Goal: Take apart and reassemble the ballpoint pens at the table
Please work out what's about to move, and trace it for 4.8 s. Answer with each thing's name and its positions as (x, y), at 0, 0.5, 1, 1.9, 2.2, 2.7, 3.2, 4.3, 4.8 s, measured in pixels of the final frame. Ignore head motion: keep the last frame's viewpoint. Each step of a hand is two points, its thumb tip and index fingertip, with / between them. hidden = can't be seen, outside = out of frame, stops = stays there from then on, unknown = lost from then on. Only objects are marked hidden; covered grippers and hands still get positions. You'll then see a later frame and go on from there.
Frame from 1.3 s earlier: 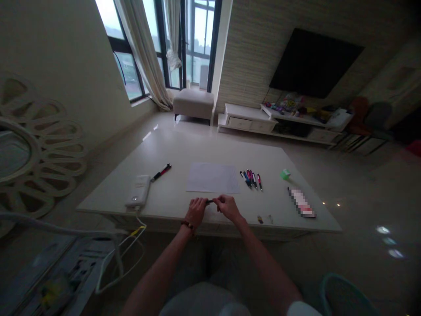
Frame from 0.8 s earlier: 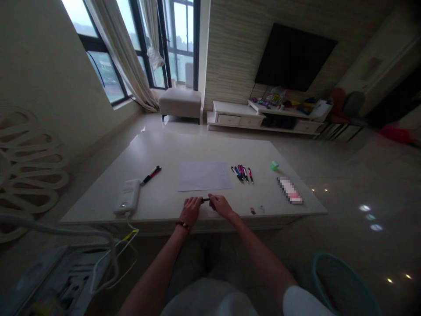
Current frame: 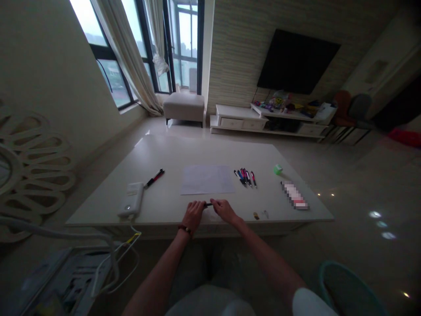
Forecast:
green ballpoint pen with black grip: (207, 205) (208, 204) (206, 206) (250, 192) (247, 181) (242, 162) (235, 152) (227, 163) (228, 163)
left hand: (206, 209)/(207, 206) (207, 209)/(208, 207) (206, 210)/(207, 209) (202, 200)/(202, 193) (193, 199)/(194, 192) (193, 199)/(194, 191) stops
right hand: (213, 201)/(216, 212) (212, 203)/(215, 212) (210, 204)/(213, 213) (264, 180)/(255, 186) (262, 169)/(257, 180) (254, 149)/(250, 160) (242, 141)/(238, 148) (222, 163)/(220, 166) (222, 162)/(220, 164)

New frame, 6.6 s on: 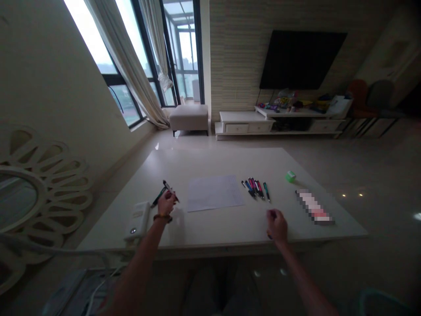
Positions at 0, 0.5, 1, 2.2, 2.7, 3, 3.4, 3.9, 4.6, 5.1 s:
white ballpoint pen barrel: (169, 189) (214, 228) (218, 228) (211, 220) stops
black pen grip section: (176, 198) (229, 226) (229, 226) (221, 219) (220, 219) (221, 219) (221, 219) (222, 218) (237, 210) (230, 207)
left hand: (176, 194)/(180, 197) (218, 230)/(220, 227) (224, 231)/(223, 232) (216, 222)/(218, 221) (216, 222)/(218, 221) (216, 222)/(218, 221) (215, 223)/(219, 220) (216, 221)/(217, 221) (213, 221)/(216, 220) (216, 224)/(218, 222)
right hand: (266, 211)/(266, 213) (232, 222)/(231, 233) (233, 219)/(233, 233) (222, 218)/(223, 223) (220, 218)/(222, 220) (222, 216)/(222, 218) (222, 216)/(223, 217) (223, 216)/(225, 213) (239, 211)/(239, 207) (225, 221)/(225, 220)

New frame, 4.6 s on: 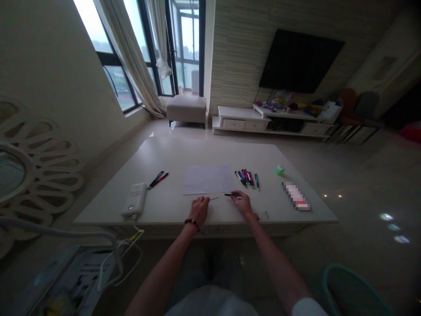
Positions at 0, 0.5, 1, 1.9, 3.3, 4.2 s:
left hand: (207, 204)/(210, 202) (209, 206)/(212, 204) (208, 205)/(210, 203) (211, 206)/(213, 202) (201, 199)/(205, 195) (206, 204)/(211, 200)
right hand: (231, 195)/(232, 192) (218, 203)/(218, 202) (228, 193)/(227, 193) (236, 199)/(235, 197) (223, 197)/(221, 197) (219, 202)/(214, 201)

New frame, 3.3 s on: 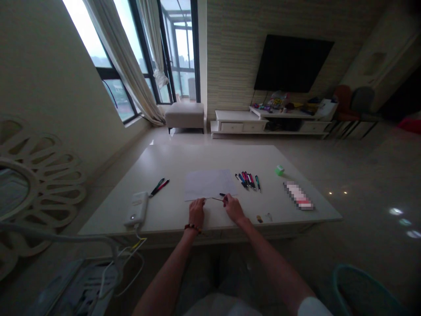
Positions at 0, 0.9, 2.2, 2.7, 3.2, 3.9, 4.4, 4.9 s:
thin pen ink refill: (218, 199) (214, 205) stops
left hand: (202, 204)/(206, 200) (207, 208)/(212, 205) (208, 208)/(210, 207) stops
right hand: (225, 200)/(222, 201) (221, 206)/(215, 206) (219, 200)/(216, 200) (218, 200)/(216, 201) (214, 207)/(210, 200) (227, 199)/(226, 198) (226, 199)/(225, 198) (222, 200)/(221, 199)

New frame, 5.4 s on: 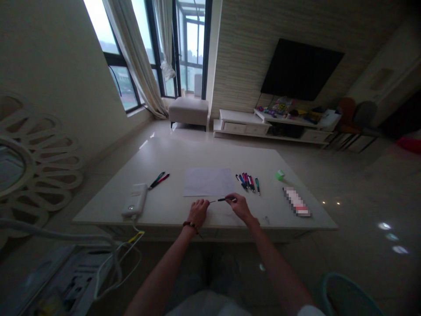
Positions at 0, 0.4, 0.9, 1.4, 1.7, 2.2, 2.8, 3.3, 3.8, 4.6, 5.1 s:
white ballpoint pen barrel: (203, 204) (204, 205) (205, 206) (206, 206) (206, 206) (207, 206) (209, 208) (209, 207) (212, 205) (243, 168) (234, 153)
black pen grip section: (223, 199) (214, 203) (214, 205) (215, 207) (214, 206) (215, 207) (217, 208) (216, 209) (212, 194) (234, 174) (226, 160)
left hand: (207, 206)/(209, 206) (210, 207)/(211, 203) (211, 209)/(212, 205) (210, 209)/(212, 207) (210, 209)/(212, 207) (211, 209)/(212, 207) (212, 210)/(214, 208) (213, 210)/(214, 208) (215, 201)/(216, 201) (200, 197)/(203, 189) (200, 197)/(203, 188)
right hand: (226, 199)/(226, 198) (217, 203)/(216, 201) (217, 204)/(218, 207) (217, 203)/(218, 213) (218, 204)/(219, 216) (219, 201)/(220, 214) (219, 206)/(220, 215) (219, 207)/(220, 215) (226, 215)/(224, 204) (247, 160)/(245, 170) (234, 148)/(229, 153)

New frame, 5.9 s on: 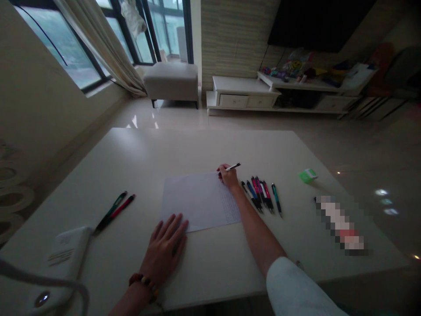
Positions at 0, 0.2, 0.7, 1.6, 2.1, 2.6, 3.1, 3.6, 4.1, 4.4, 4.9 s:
white ballpoint pen barrel: (231, 168) (231, 168) (229, 168) (279, 195) (279, 199) stops
red ballpoint pen with black grip: (118, 212) (118, 212) (118, 212) (118, 212) (118, 212) (123, 212) (199, 265) (212, 257) (205, 254) (204, 246) (204, 245)
left hand: (184, 240)/(189, 222) (183, 240)/(189, 222) (184, 240)/(189, 222) (182, 240)/(186, 225) (107, 227)/(109, 224) (123, 219)/(124, 218) (208, 293)/(205, 273) (203, 276)/(211, 270) (196, 264)/(201, 265) (197, 260)/(201, 259) (194, 258)/(200, 256)
right hand: (221, 167)/(218, 170) (221, 170)/(219, 174) (221, 170)/(219, 175) (278, 197)/(278, 189) (299, 233)/(293, 225) (302, 239)/(293, 232) (222, 273)/(221, 288) (228, 263)/(227, 280) (216, 266)/(221, 269) (214, 259)/(218, 258) (213, 257)/(215, 252)

